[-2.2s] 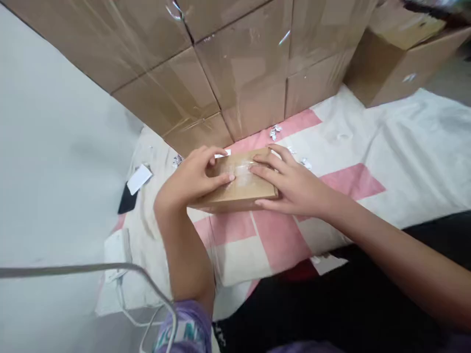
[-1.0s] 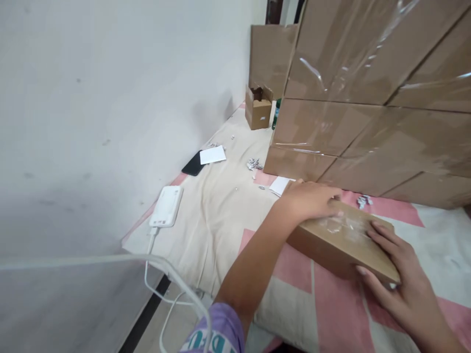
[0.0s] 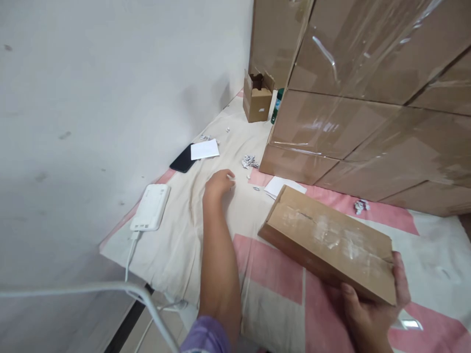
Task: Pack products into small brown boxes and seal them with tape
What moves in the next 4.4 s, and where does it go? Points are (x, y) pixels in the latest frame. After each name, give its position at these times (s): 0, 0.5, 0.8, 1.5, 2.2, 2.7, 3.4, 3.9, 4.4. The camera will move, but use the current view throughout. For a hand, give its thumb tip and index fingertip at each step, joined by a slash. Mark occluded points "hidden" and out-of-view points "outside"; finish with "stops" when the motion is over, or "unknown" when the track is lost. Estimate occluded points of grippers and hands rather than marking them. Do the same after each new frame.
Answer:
taped long brown box: (329, 243) (328, 245) (327, 246) (320, 242) (306, 229) (306, 230) (274, 208) stops
small white label sticker: hidden hidden hidden (243, 157) (247, 153) (254, 152) (368, 241) outside outside
left hand: (235, 182)/(236, 177) (246, 175)/(246, 166) (249, 174)/(249, 169) (241, 157)/(243, 157) (244, 157)/(247, 152) (258, 136)/(258, 146) outside outside outside
right hand: (339, 273)/(401, 264) (341, 275)/(401, 268) (340, 274)/(399, 265) (340, 274)/(399, 267) (339, 275)/(399, 265) (350, 282)/(404, 268) outside outside outside

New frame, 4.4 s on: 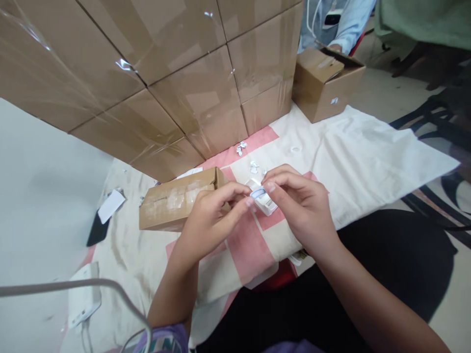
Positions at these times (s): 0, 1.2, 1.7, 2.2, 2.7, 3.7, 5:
small white label sticker: (257, 194) (258, 187) (257, 207) (263, 211) (263, 208) hidden (249, 195)
left hand: (252, 200)/(252, 200) (260, 190)/(253, 212) (254, 213)/(244, 236) (264, 218)/(250, 240) (273, 213)/(253, 238) (290, 226)/(280, 252) (263, 209)/(257, 216)
right hand: (264, 185)/(264, 196) (260, 179)/(270, 190) (264, 200)/(272, 215) (264, 202)/(279, 222) (268, 202)/(281, 225) (332, 144)/(328, 188) (262, 202)/(271, 221)

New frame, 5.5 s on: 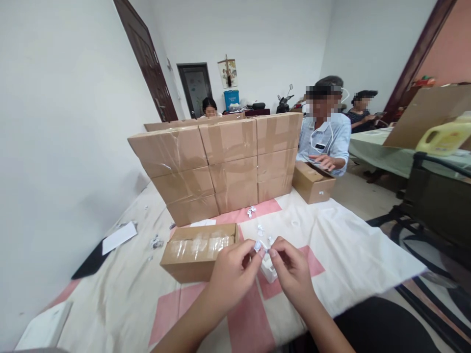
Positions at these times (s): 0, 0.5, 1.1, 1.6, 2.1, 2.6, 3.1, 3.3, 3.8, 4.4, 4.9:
taped long brown box: (199, 252) (199, 252) (199, 252) (199, 252) (210, 246) (213, 252) (210, 257) (209, 256) (212, 255) stops
small white label sticker: (258, 246) (243, 229) hidden hidden (244, 257) (240, 263) (235, 276) stops
left hand: (261, 251)/(253, 266) (245, 232)/(236, 250) (256, 256)/(258, 266) (247, 247)/(242, 256) (223, 223)/(215, 234) (226, 228)/(218, 237) (230, 233)/(222, 240) stops
right hand: (270, 251)/(269, 260) (274, 221)/(276, 227) (261, 251)/(259, 249) (266, 238)/(264, 243) (247, 257)/(247, 261) (241, 263)/(244, 267) (235, 277)/(246, 257) (236, 277)/(244, 252) (250, 258)/(258, 261) (268, 238)/(261, 231) (276, 239)/(277, 243)

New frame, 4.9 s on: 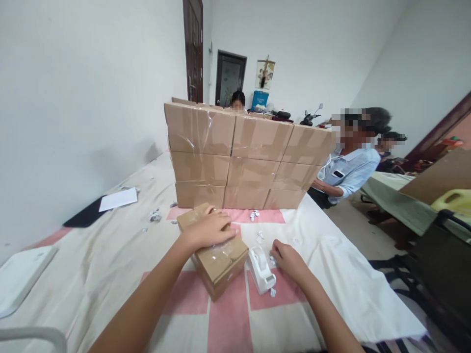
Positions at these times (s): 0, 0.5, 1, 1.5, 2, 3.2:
taped long brown box: (213, 250) (211, 251) (212, 250) (213, 252) (227, 243) (227, 243)
crumpled white paper scrap: (272, 261) (274, 245) (276, 239) (274, 239) (284, 240) hidden
left hand: (235, 229)/(223, 235) (234, 230)/(225, 236) (234, 230)/(225, 234) (235, 230)/(227, 232) (287, 254)/(283, 236) (279, 230)/(281, 227)
right hand: (275, 252)/(275, 256) (276, 243)/(272, 241) (277, 240)/(278, 237) (275, 240)/(277, 236) (281, 238)/(279, 235) (296, 238)/(292, 221)

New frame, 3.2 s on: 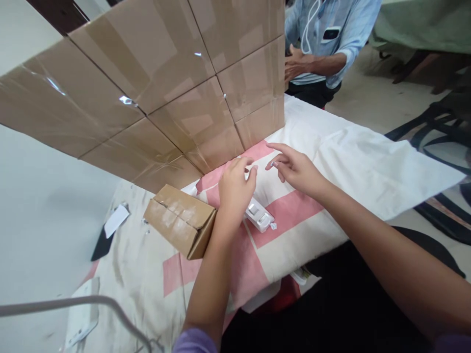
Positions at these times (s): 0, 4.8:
taped long brown box: (180, 222) (195, 228)
right hand: (276, 165)/(266, 148) (220, 248)/(237, 247)

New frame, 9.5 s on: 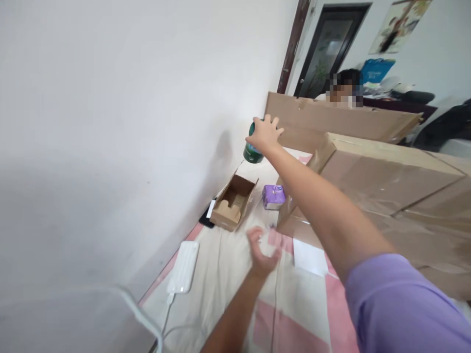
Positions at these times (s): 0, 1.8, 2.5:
green cylindrical can: (255, 145) outside outside
open long brown box: (233, 203) outside outside
left hand: (281, 241)/(267, 227) outside outside
right hand: (248, 136)/(254, 122) outside outside

